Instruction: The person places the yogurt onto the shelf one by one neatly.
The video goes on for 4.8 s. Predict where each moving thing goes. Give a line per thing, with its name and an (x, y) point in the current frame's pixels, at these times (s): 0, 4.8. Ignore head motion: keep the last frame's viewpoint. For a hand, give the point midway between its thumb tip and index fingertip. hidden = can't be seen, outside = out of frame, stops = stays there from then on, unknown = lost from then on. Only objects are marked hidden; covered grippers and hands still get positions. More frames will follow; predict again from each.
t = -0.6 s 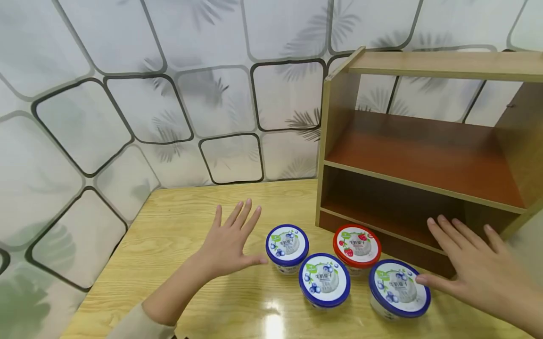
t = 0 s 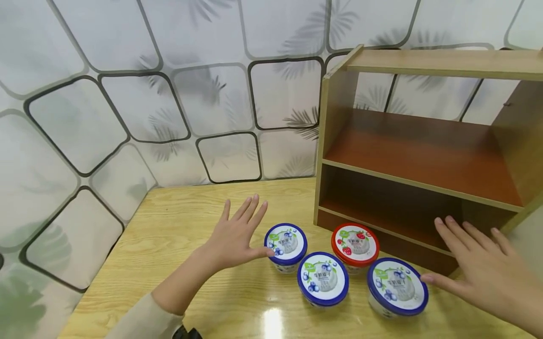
left hand: (269, 225) (323, 176)

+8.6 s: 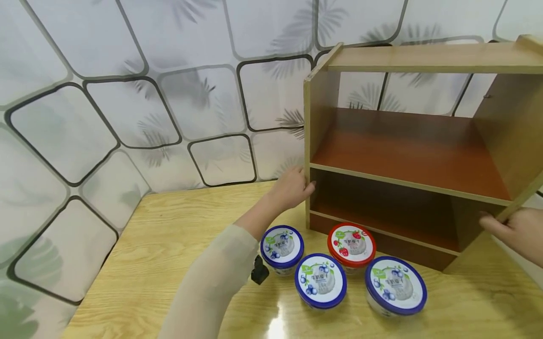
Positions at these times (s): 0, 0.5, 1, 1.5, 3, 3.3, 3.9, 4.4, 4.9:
wooden shelf with reddish-brown boards: (406, 161) (397, 161) (389, 162) (380, 161) (365, 160) (362, 160) (354, 160) (354, 160) (348, 161)
left hand: (309, 185) (302, 187) (296, 188) (287, 188) (274, 195) (272, 196) (268, 196) (268, 196) (263, 198)
right hand: (496, 222) (487, 220) (477, 219) (468, 217) (449, 210) (444, 209) (436, 205) (437, 205) (431, 206)

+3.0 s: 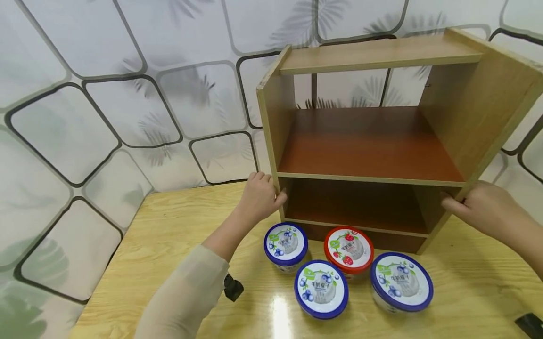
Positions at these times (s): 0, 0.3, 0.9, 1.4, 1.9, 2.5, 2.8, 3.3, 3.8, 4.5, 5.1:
wooden shelf with reddish-brown boards: (368, 156) (365, 156) (357, 156) (357, 156) (351, 158) (341, 158) (341, 158) (335, 157) (327, 157) (319, 156) (311, 155)
left hand: (276, 193) (274, 194) (271, 194) (270, 194) (265, 196) (259, 198) (259, 197) (254, 201) (248, 202) (242, 203) (237, 200)
right hand: (455, 205) (450, 204) (443, 201) (443, 201) (437, 202) (430, 200) (429, 200) (421, 198) (413, 195) (402, 190) (392, 187)

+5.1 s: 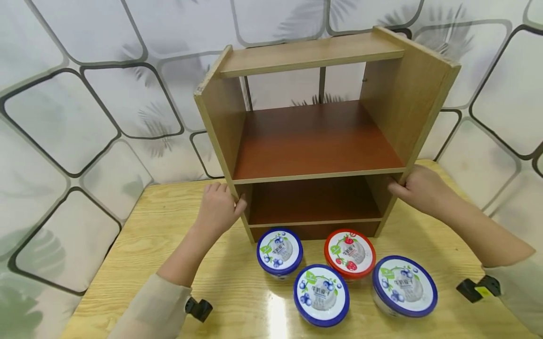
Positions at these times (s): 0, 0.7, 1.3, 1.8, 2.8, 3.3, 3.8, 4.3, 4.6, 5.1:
right hand: (400, 191) (400, 191) (394, 185) (400, 188) (406, 274) (420, 295) (413, 296) (408, 300) (404, 300) (408, 296)

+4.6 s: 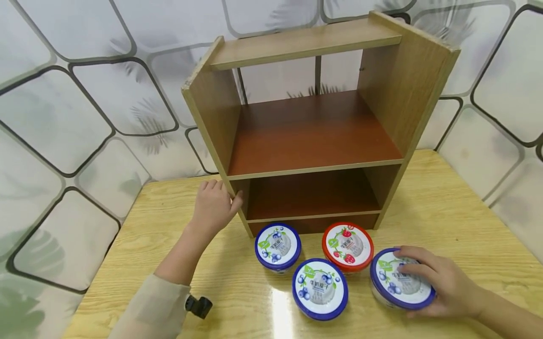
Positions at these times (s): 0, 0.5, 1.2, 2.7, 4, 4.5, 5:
blueberry yogurt tub with blue lid: (402, 281) (404, 279) (406, 272) (387, 213) (357, 136) (343, 129) (346, 121)
right hand: (403, 293) (406, 289) (413, 283) (395, 230) (360, 139) (343, 130) (344, 118)

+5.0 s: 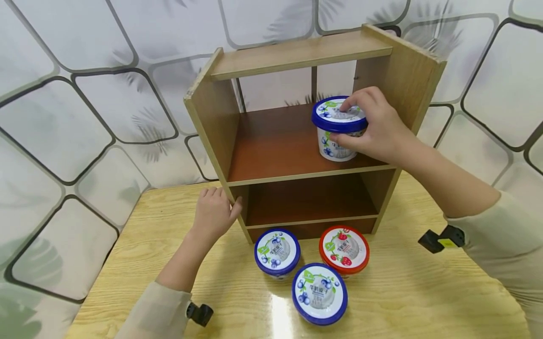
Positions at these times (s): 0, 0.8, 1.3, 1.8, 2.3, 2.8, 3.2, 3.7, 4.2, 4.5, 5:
right hand: (339, 125) (341, 126) (344, 133) (345, 169) (342, 206) (348, 232) (357, 258) (364, 261) (360, 262) (359, 263) (357, 265)

